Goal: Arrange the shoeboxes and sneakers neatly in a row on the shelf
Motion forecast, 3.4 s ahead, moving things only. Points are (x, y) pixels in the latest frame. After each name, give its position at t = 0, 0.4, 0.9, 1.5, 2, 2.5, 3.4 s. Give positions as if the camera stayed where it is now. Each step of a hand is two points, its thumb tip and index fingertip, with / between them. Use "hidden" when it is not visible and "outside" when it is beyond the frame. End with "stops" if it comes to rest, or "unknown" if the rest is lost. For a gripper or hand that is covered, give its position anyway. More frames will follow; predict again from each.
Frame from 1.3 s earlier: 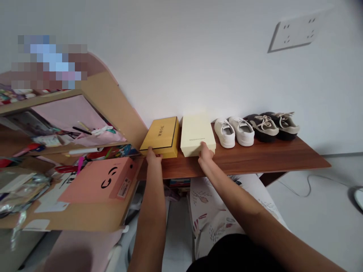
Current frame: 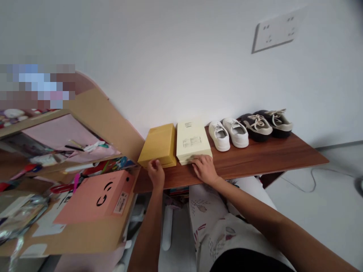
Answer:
black sneaker with beige laces: (276, 123) (276, 123) (276, 123) (276, 123) (280, 115) (276, 118) (273, 119)
left hand: (159, 161)/(158, 162) (232, 143)/(228, 137) (216, 140)/(217, 142) (242, 155)/(235, 148) (266, 124)/(263, 125) unknown
right hand: (196, 166)/(194, 162) (236, 138)/(241, 131) (250, 133)/(252, 133) (282, 140)/(291, 133) (296, 122)/(295, 125) (294, 123)/(294, 120) (299, 134)/(305, 128)

